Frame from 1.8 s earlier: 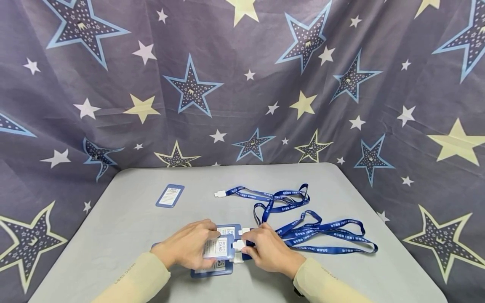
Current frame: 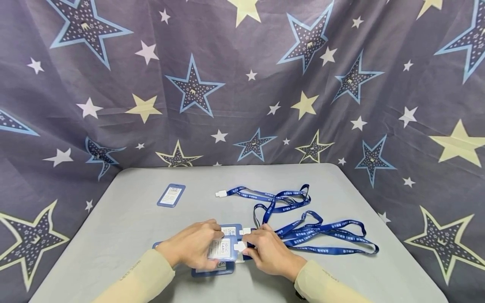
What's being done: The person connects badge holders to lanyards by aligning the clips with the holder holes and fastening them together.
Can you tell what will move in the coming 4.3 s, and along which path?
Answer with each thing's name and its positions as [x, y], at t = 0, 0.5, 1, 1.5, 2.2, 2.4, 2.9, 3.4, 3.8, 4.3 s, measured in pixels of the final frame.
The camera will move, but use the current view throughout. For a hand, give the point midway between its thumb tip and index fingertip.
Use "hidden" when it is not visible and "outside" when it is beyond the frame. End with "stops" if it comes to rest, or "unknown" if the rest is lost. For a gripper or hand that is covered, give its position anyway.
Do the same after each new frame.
blue badge holder: [218, 248] [218, 247] [216, 248] [216, 246] [210, 240] [208, 239] [201, 232] [195, 227] [192, 225] [187, 224]
left hand: [215, 250] [215, 248] [214, 248] [213, 246] [206, 239] [204, 237] [197, 230] [191, 224] [187, 223] [182, 222]
right hand: [235, 245] [234, 245] [234, 245] [235, 243] [238, 238] [239, 238] [242, 237] [243, 239] stops

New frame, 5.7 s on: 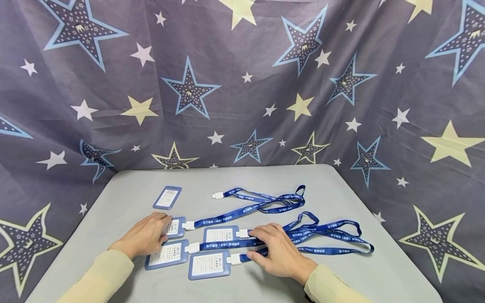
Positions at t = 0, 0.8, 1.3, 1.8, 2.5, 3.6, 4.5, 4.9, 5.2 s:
blue lanyard with white clip: [251, 208] [251, 209] [221, 211] stops
left hand: [165, 226] [166, 225] [176, 226] [185, 231] [195, 241] [197, 247] stops
right hand: [242, 242] [242, 241] [241, 240] [240, 236] [236, 225] [224, 207] [221, 198] [217, 198] [215, 199]

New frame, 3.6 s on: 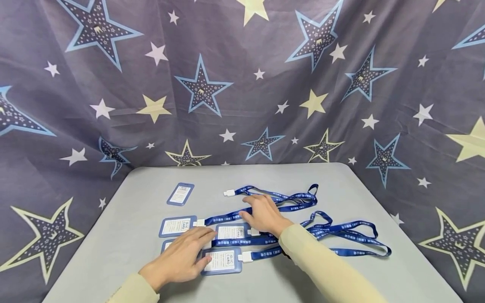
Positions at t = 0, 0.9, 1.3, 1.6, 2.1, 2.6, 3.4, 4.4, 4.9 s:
blue lanyard with white clip: [271, 194] [271, 194] [274, 195] [273, 194] [272, 194] [275, 197] [284, 197] [293, 198] [287, 199]
right hand: [235, 204] [232, 195] [228, 196] [226, 196] [225, 197] [228, 203] [236, 198] [243, 204] [244, 214]

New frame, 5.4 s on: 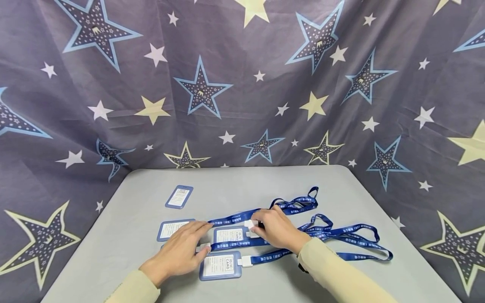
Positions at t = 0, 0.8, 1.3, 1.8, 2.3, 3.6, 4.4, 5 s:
left hand: [205, 235] [199, 222] [192, 212] [186, 204] [182, 198] [174, 195] [172, 203] [171, 207]
right hand: [244, 224] [246, 234] [248, 239] stops

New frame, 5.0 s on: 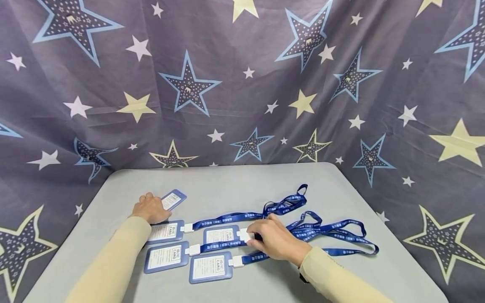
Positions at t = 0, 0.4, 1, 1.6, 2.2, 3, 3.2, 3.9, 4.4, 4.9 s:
blue badge holder: [170, 201] [170, 202] [174, 205] [188, 205] [197, 211] [204, 223] [206, 227] [211, 235] [213, 239] [215, 240]
left hand: [158, 209] [158, 209] [163, 212] [176, 209] [188, 214] [195, 225] [197, 228] [201, 235] [202, 237] [203, 239]

